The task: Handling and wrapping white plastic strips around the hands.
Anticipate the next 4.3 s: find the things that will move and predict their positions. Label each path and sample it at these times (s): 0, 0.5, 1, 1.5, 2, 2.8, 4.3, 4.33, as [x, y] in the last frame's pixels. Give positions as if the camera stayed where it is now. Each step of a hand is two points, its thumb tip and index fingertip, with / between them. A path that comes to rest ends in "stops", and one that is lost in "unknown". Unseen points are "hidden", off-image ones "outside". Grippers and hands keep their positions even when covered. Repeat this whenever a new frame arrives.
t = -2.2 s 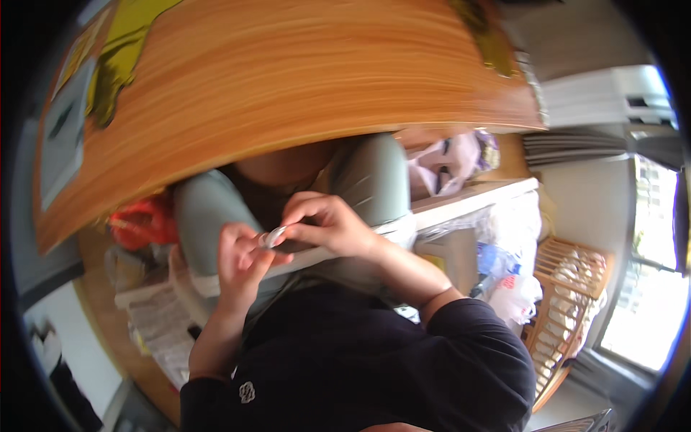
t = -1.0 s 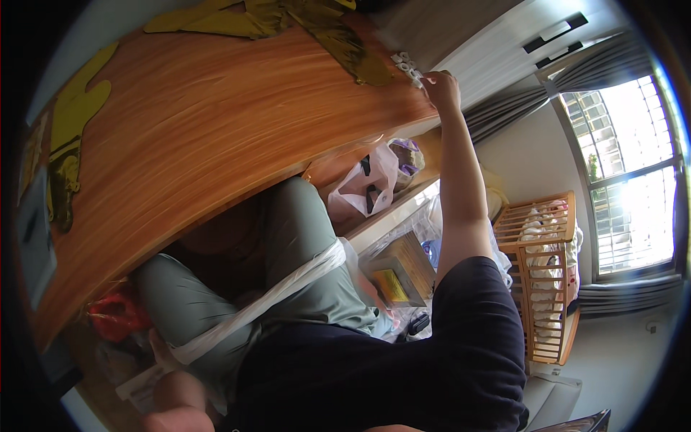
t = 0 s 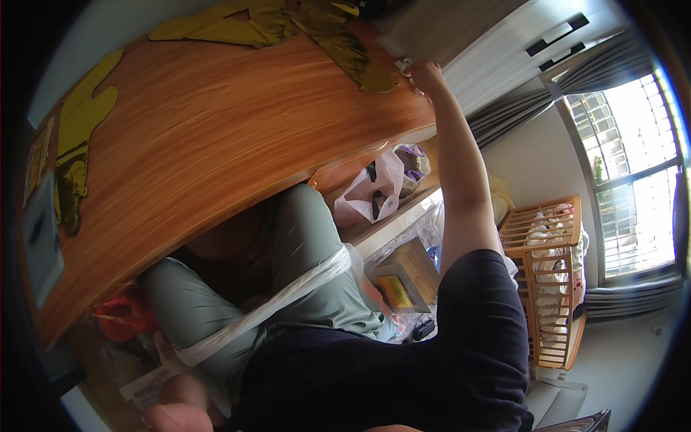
left hand: outside outside/[163, 421] outside [253, 332]/[266, 326] [214, 297]/[220, 283] [229, 306]/[226, 288] [234, 307]/[225, 299] [233, 307]/[226, 299]
right hand: [414, 72]/[407, 69] [415, 67]/[406, 64] [443, 86]/[434, 79] [298, 306]/[287, 290] [284, 280]/[278, 255] [244, 291]/[243, 287] [242, 296]/[239, 294] [242, 296]/[239, 293]

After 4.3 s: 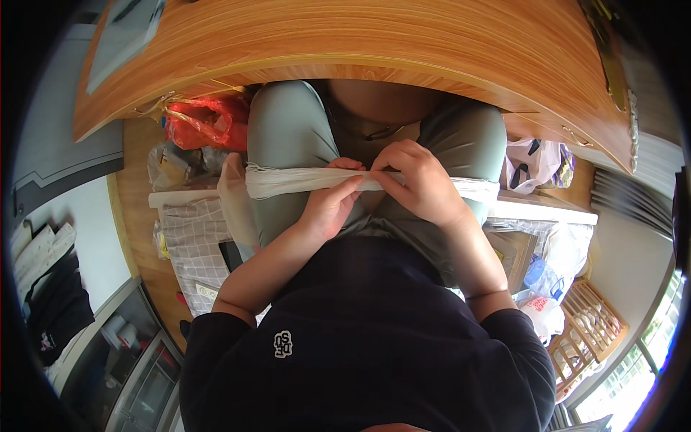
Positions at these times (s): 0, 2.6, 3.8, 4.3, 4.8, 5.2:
thin white plastic strip: [365, 174] [377, 137] [352, 172] [373, 226] [388, 207] [381, 206]
left hand: [356, 178]/[351, 164] [169, 116]/[176, 143] [123, 158]/[131, 186] [172, 200]/[161, 215] [212, 169]/[205, 147] [376, 208]/[375, 194]

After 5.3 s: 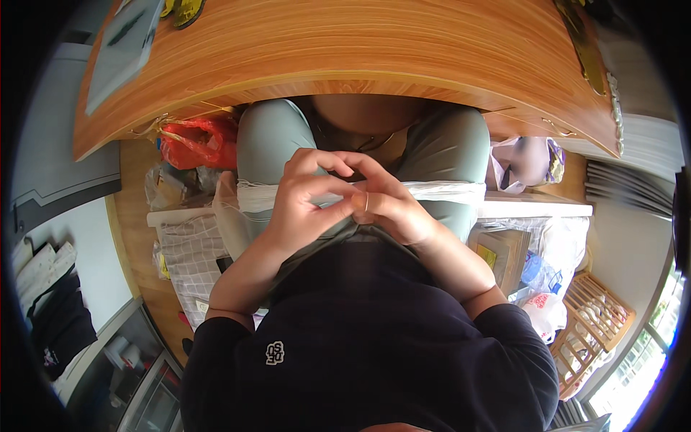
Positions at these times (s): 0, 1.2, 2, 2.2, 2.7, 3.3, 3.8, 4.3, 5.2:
thin white plastic strip: [365, 202] [343, 197] [342, 210] [339, 227] [344, 186] [344, 213] [321, 239] [335, 199] [333, 188]
left hand: [356, 203]/[352, 194] [337, 186]/[329, 211] [324, 215]/[334, 189] [313, 227]/[338, 220] [338, 207]/[337, 199] [327, 233]/[352, 218] [268, 224]/[320, 248] [334, 269]/[332, 203] [348, 231]/[326, 198]
right hand: [361, 200]/[335, 161] [346, 205]/[346, 213] [363, 209]/[359, 229] [352, 211]/[349, 230] [357, 213]/[353, 232] [365, 216]/[359, 231] [354, 229]/[349, 238] [360, 228]/[352, 242] [347, 205]/[340, 223]

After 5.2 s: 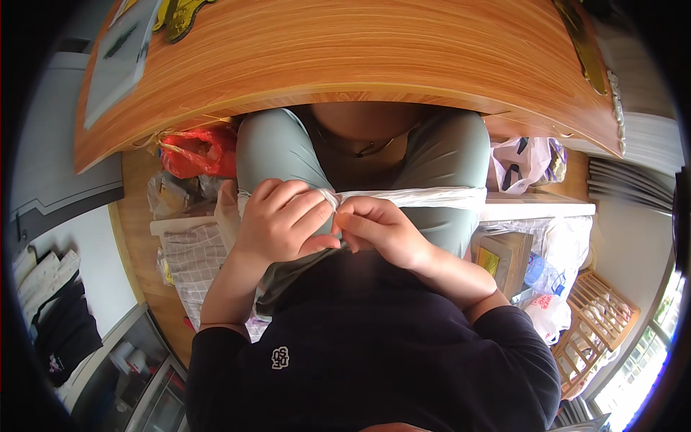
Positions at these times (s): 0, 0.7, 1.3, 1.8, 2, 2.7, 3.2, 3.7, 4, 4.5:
thin white plastic strip: [330, 200] [345, 215] [353, 227] [352, 221] [351, 212] [496, 138] [618, 122] hidden hidden hidden
left hand: [346, 242]/[323, 210] [352, 224]/[347, 216] [355, 237]/[348, 236] [353, 229]/[333, 217] [352, 217]/[334, 208] [333, 197]/[330, 188] [328, 195]/[325, 188] [313, 206]/[311, 203] [350, 213]/[356, 201] [336, 197]/[339, 182]
right hand: [344, 217]/[338, 234] [354, 207]/[345, 202] [364, 228]/[365, 220] [362, 230]/[365, 220] [366, 221]/[362, 210] [508, 149]/[507, 132] [620, 127]/[623, 123] [634, 134]/[638, 129] [537, 155]/[541, 147] [374, 192]/[375, 188]

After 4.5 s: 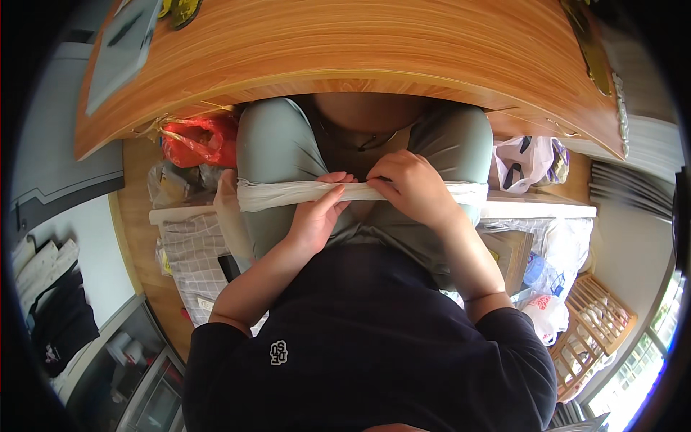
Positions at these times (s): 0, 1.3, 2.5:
thin white plastic strip: hidden [360, 184] [427, 169]
left hand: [338, 188]/[341, 172] [351, 189]/[354, 179] [310, 176]/[349, 183]
right hand: [377, 182]/[378, 179] [374, 184]/[372, 180] [617, 165]/[600, 175]

